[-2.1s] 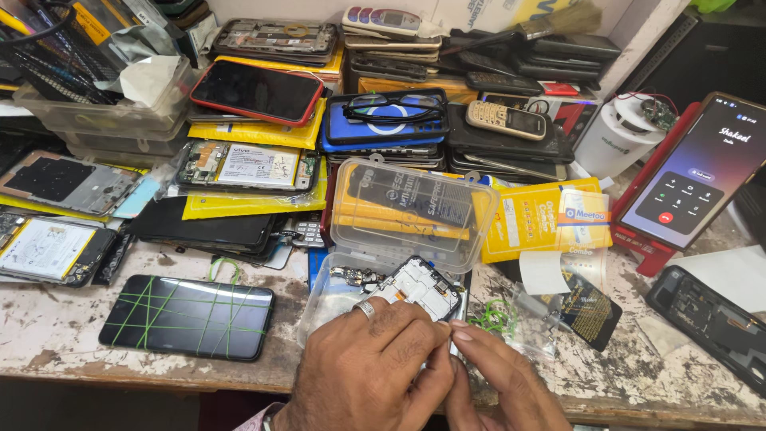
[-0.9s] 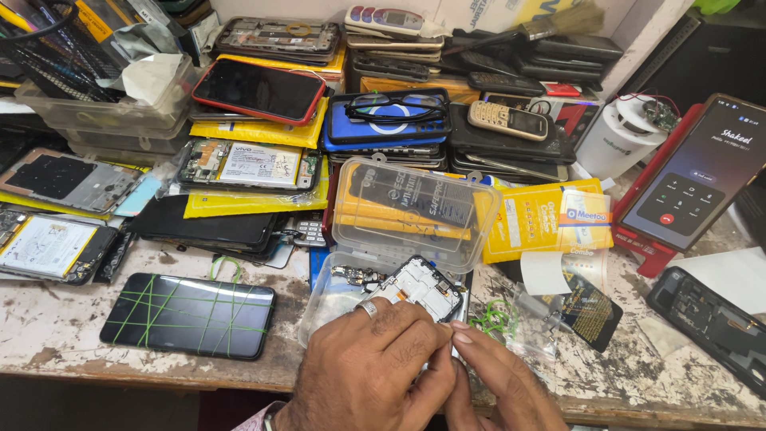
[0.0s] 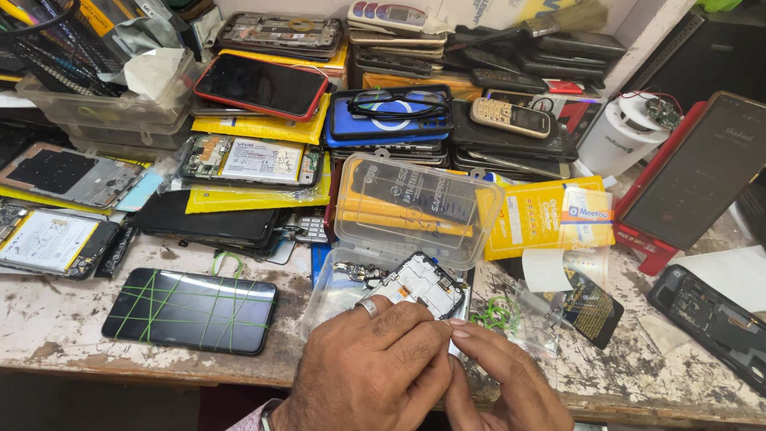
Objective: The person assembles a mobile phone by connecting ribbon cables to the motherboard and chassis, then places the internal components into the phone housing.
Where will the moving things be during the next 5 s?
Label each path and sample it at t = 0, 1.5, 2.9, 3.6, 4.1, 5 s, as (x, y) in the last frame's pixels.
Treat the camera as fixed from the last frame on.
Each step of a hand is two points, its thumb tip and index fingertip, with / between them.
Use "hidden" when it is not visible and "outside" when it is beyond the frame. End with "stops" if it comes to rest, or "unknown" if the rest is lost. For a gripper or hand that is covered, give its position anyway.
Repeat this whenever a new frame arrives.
left hand: (442, 355)/(439, 333) (438, 352)/(445, 337) (436, 339)/(442, 328) (436, 333)/(438, 329) (435, 331)/(435, 328) (429, 338)/(437, 330)
right hand: (449, 354)/(463, 329) (460, 341)/(471, 337) (453, 340)/(477, 332) (450, 343)/(455, 334) stops

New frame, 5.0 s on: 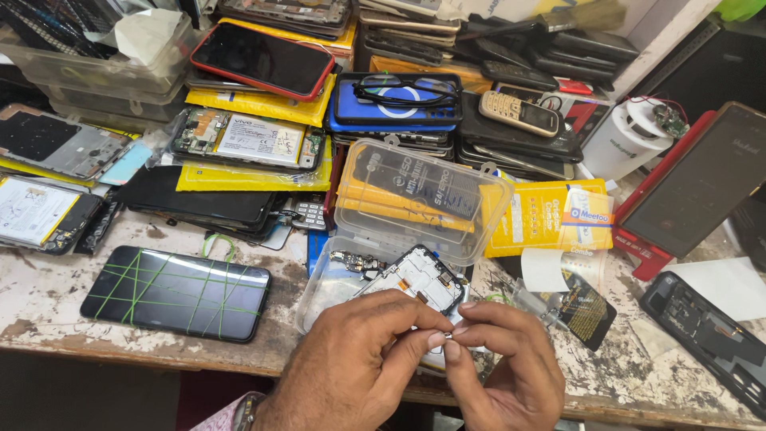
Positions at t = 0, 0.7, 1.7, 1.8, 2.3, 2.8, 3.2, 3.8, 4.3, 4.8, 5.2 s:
small thin black flex cable: (448, 335) (444, 336) (448, 340) (450, 341) (446, 336) (431, 337) (429, 337) hidden hidden (431, 330) (434, 325)
small clear plastic strip: hidden hidden hidden hidden hidden (441, 357) (440, 364) (446, 378) (533, 303) hidden hidden
left hand: (432, 338)/(440, 328) (430, 340)/(431, 332) (432, 344)/(443, 330) (428, 347)/(439, 334) (427, 337)/(437, 327) (421, 327)/(432, 324) (417, 316)/(428, 313) (407, 305)/(421, 302) (416, 309)/(427, 305) (429, 310)/(438, 301) (429, 307)/(438, 295)
right hand: (445, 339)/(464, 331) (445, 341)/(461, 333) (448, 339)/(463, 338) (446, 340)/(463, 338) (449, 340)/(465, 342) (445, 353)/(460, 356) (444, 366)/(461, 371) (459, 366)/(473, 375) (524, 336)/(524, 315) (465, 348)/(489, 347) (439, 330)/(467, 333)

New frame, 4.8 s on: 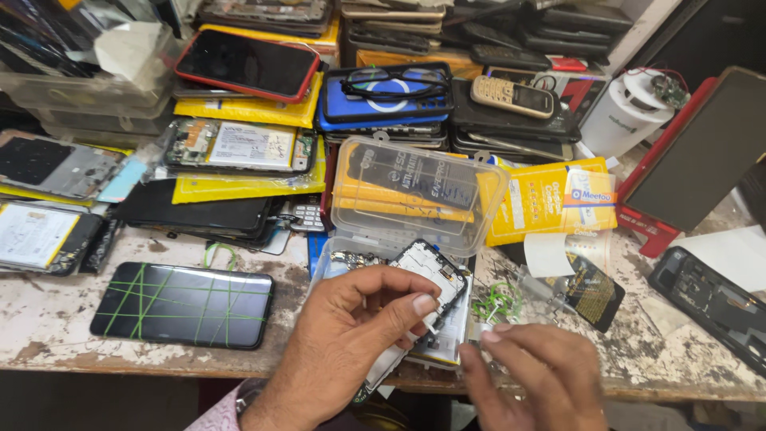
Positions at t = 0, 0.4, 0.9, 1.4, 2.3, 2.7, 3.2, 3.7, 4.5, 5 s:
phone chassis with orange ribbon cables: (416, 318) (416, 318) (416, 318) (416, 318) (393, 312) (400, 289) (407, 300) (404, 303) (405, 325) (396, 328)
small thin black flex cable: (430, 326) (432, 320) (440, 323) (439, 321) (458, 331) (450, 341) (442, 331) (441, 340) (448, 364) (444, 339)
left hand: (426, 306)/(435, 296) (426, 303)/(435, 290) (423, 308)/(430, 294) (425, 304)/(435, 293) (375, 279)/(379, 253) (374, 307)/(364, 262) (347, 298)/(341, 249) (343, 282)/(340, 243) (366, 284)/(377, 248) (376, 287)/(372, 262)
right hand: (466, 340)/(489, 339) (439, 324)/(465, 326) (431, 329)/(463, 327) (442, 326)/(457, 324) (471, 348)/(480, 341) (461, 354)/(468, 343) (451, 340)/(457, 331) (443, 347)/(451, 340) (450, 369)/(459, 361) (445, 348)/(453, 339)

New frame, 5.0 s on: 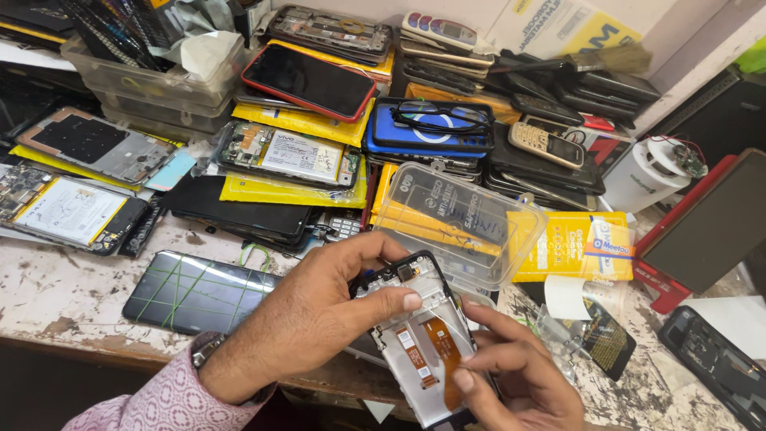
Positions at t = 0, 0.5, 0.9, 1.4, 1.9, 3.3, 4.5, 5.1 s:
phone chassis with orange ribbon cables: (423, 345) (421, 345) (421, 348) (426, 349) (426, 351) (437, 375) (423, 385) (422, 384)
small thin black flex cable: (461, 363) (464, 353) (464, 343) (461, 329) (469, 332) (454, 344) (433, 361) (435, 352)
left hand: (416, 303)/(410, 279) (415, 294)/(412, 260) (420, 295)/(432, 256) (420, 319)/(428, 296) (420, 322)/(408, 313) (409, 366)/(402, 352) (413, 336)/(418, 300) (402, 334)/(418, 326)
right hand: (461, 372)/(470, 364) (463, 362)/(470, 356) (465, 357)/(473, 349) (476, 349)/(482, 340) (482, 346)/(490, 339) (477, 371)/(481, 360) (457, 383)/(464, 375) (463, 374)/(468, 370)

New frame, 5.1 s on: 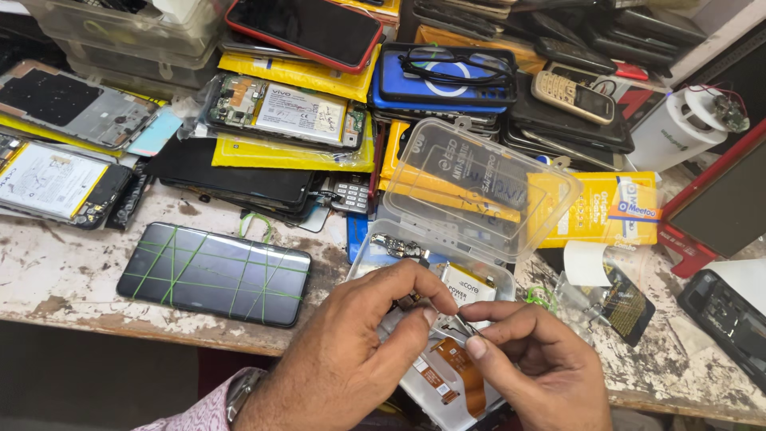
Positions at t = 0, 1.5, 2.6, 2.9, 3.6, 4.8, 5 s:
small thin black flex cable: (455, 329) (452, 325) (439, 334) (439, 335) (439, 329) (437, 325) (435, 320)
left hand: (424, 317)/(441, 307) (433, 332)/(440, 308) (418, 329)/(403, 315) (419, 328)/(400, 317) (414, 330)/(398, 318) (412, 326)/(395, 313) (413, 321)/(398, 307)
right hand: (480, 347)/(485, 343) (473, 348)/(481, 343) (450, 361)/(464, 356) (447, 359)/(468, 349) (453, 349)/(462, 323) (459, 345)/(462, 318) (464, 343)/(464, 326)

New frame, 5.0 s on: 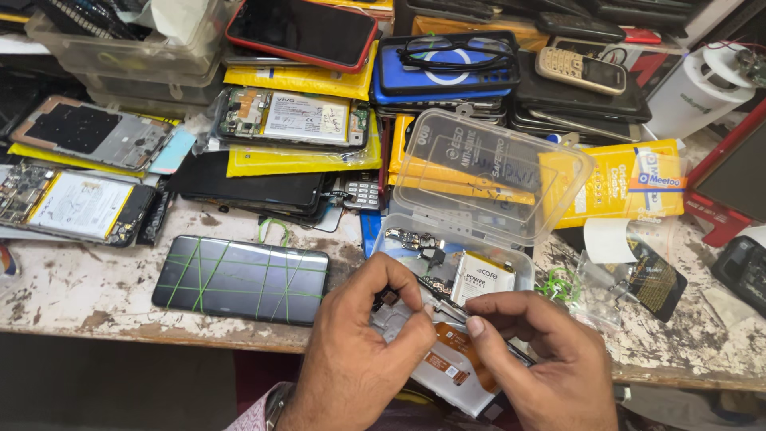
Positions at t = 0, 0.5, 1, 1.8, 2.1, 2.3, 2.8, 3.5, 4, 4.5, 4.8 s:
small thin black flex cable: (449, 312) (447, 314) (446, 318) (448, 319) (448, 320) (447, 325) (453, 330) (450, 334) (448, 326) (446, 321) (446, 319)
left hand: (424, 316)/(408, 303) (418, 315)/(406, 300) (420, 316)/(401, 304) (415, 319)/(397, 304) (416, 316)/(400, 300) (424, 319)/(394, 303) (425, 320)/(385, 270) (419, 332)/(405, 281) (416, 327)/(404, 279) (415, 333)/(404, 273) (415, 337)/(407, 271)
right hand: (481, 334)/(481, 316) (473, 327)/(474, 312) (473, 332)/(471, 322) (478, 338)/(479, 329) (481, 337)/(480, 330) (476, 340)/(477, 334) (476, 350)/(485, 315) (472, 342)/(486, 321) (475, 346)/(482, 306) (476, 340)/(481, 302) (476, 340)/(476, 305)

